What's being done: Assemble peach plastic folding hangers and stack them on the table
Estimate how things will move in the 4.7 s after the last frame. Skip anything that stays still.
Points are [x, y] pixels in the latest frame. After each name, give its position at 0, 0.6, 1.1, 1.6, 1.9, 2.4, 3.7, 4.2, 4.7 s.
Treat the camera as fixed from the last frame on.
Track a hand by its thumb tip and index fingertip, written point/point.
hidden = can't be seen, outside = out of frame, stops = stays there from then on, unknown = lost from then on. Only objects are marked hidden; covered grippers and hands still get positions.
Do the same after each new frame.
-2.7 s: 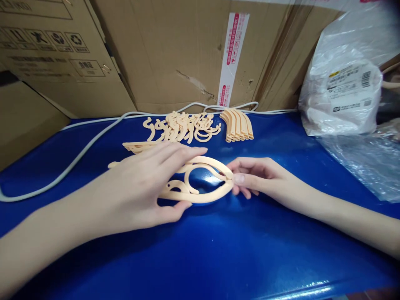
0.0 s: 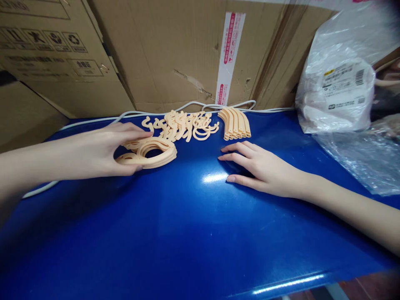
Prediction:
left hand: [144, 163]/[153, 137] [120, 142]/[124, 133] [128, 141]/[129, 140] [125, 144]/[128, 138] [113, 141]/[122, 131] [105, 171]/[116, 157] [118, 166]/[114, 163] unknown

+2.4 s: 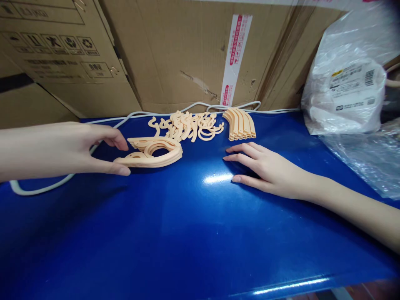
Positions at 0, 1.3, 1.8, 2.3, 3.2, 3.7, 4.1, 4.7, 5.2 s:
curved peach hanger arm: hidden hidden hidden hidden hidden hidden [248, 121] [258, 112] [229, 184]
curved peach hanger arm: hidden hidden hidden hidden hidden hidden [250, 119] [259, 109] [226, 177]
left hand: [117, 168]/[126, 155] [128, 164]/[123, 161] unknown
right hand: [233, 181]/[223, 161] [233, 181]/[223, 162] [233, 181]/[224, 162] [232, 180]/[223, 162] [240, 147]/[234, 143] [240, 112]/[251, 110] [238, 114]/[247, 111] [250, 109]/[252, 106] [232, 186]/[225, 177]

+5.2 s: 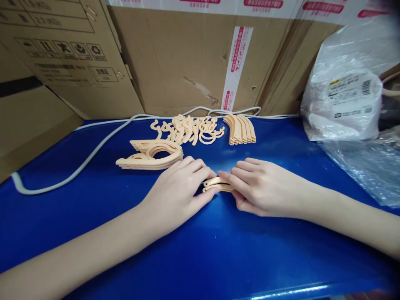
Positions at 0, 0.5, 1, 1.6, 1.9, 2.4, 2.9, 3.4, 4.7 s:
peach plastic hanger hook: hidden hidden hidden hidden [202, 128] [202, 119] [226, 167] [234, 166] [235, 167]
left hand: [217, 188]/[212, 182] [209, 186]/[208, 185] [206, 185]/[205, 182] [203, 186]/[200, 185] [201, 188]/[198, 187] [201, 190]/[197, 188] [203, 190]/[199, 188] [206, 189]/[203, 187] [195, 130]/[183, 133]
right hand: [231, 190]/[224, 181] [229, 187]/[225, 177] [229, 189]/[228, 179] [215, 132]/[215, 130] [205, 133]/[206, 131] [212, 129]/[209, 130] [239, 177]/[241, 181] [244, 178]/[245, 179] [247, 178]/[249, 179]

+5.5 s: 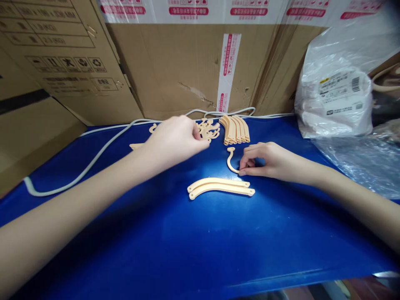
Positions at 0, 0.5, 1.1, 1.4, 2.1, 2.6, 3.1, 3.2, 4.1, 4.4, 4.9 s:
notched peach hanger connector: hidden hidden hidden hidden [178, 128] [198, 135] [205, 159] stops
left hand: [201, 142]/[195, 147] [204, 165]/[200, 170] [197, 160]/[194, 162] [180, 135]/[176, 136] [180, 128]/[170, 132] [204, 125]/[200, 128] [217, 156]/[212, 155] [215, 151]/[212, 149] [199, 184]/[201, 166] stops
right hand: [240, 174]/[241, 173] [242, 175]/[245, 174] [243, 177]/[245, 176] [242, 176]/[246, 176] [243, 168]/[247, 170] [242, 168]/[247, 169] [242, 168]/[244, 170] [241, 168]/[241, 169] [231, 178]/[220, 168] stops

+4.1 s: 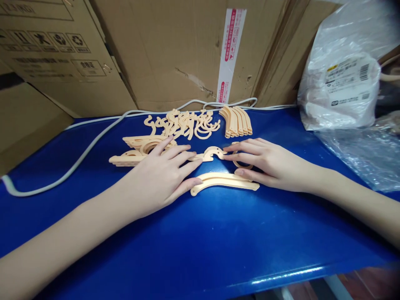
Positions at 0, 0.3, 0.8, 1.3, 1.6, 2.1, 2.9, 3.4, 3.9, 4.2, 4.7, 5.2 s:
curved peach hanger arm: [224, 182] [224, 182] [224, 182] [224, 182] [224, 182] [227, 185] [236, 184] [201, 171] [172, 179] [174, 181] [187, 176] [188, 174]
peach plastic hanger hook: [236, 163] [236, 163] [236, 163] [236, 163] [235, 160] [234, 160] [254, 153] [249, 143] [243, 145] [244, 146] [246, 144] [240, 143]
left hand: [202, 180]/[203, 160] [202, 180]/[204, 160] [201, 180]/[205, 159] [205, 183]/[202, 159] [206, 182]/[200, 167] [210, 193]/[202, 191] [210, 181]/[203, 182] [200, 146]/[198, 157] [208, 178]/[192, 188] [206, 184]/[189, 188] [207, 175]/[208, 172] [207, 176]/[208, 172]
right hand: [237, 173]/[223, 162] [236, 174]/[224, 163] [236, 175]/[224, 161] [236, 175]/[223, 159] [245, 152]/[233, 149] [246, 148]/[232, 148] [243, 153]/[241, 153] [234, 164]/[235, 168] [235, 159]/[233, 170] [236, 159]/[237, 169] [236, 160]/[235, 159] [237, 156]/[229, 137]

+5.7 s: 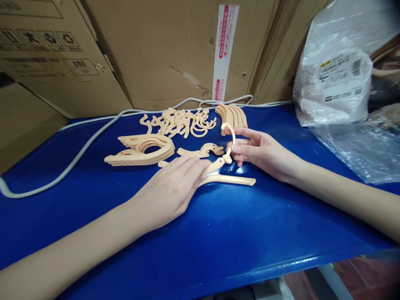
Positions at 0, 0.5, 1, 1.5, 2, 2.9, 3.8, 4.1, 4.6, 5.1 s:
curved peach hanger arm: [193, 171] [191, 172] [190, 172] [188, 171] [188, 171] [188, 171] [179, 192] [176, 193] stops
curved peach hanger arm: [223, 178] [223, 178] [223, 178] [223, 178] [223, 178] [223, 178] [221, 183] [224, 174] [229, 172] [231, 174]
peach plastic hanger hook: [234, 137] [233, 138] [236, 141] [239, 140] [241, 139] [239, 142] [210, 143] [205, 142] [203, 146] [205, 148]
left hand: [202, 176]/[211, 172] [198, 177]/[210, 169] [200, 179]/[212, 168] [201, 176]/[209, 166] [200, 177]/[210, 165] [198, 176]/[211, 166] [207, 179]/[209, 168] [202, 166]/[206, 168] [200, 168]/[204, 168] [201, 169]/[204, 171]
right hand: [230, 149]/[224, 134] [229, 152]/[226, 138] [229, 156]/[230, 142] [231, 154]/[226, 128] [232, 152]/[222, 124] [232, 152]/[220, 128] [218, 192]/[214, 178] [222, 179]/[220, 179] [231, 172]/[221, 175] [224, 182]/[219, 175]

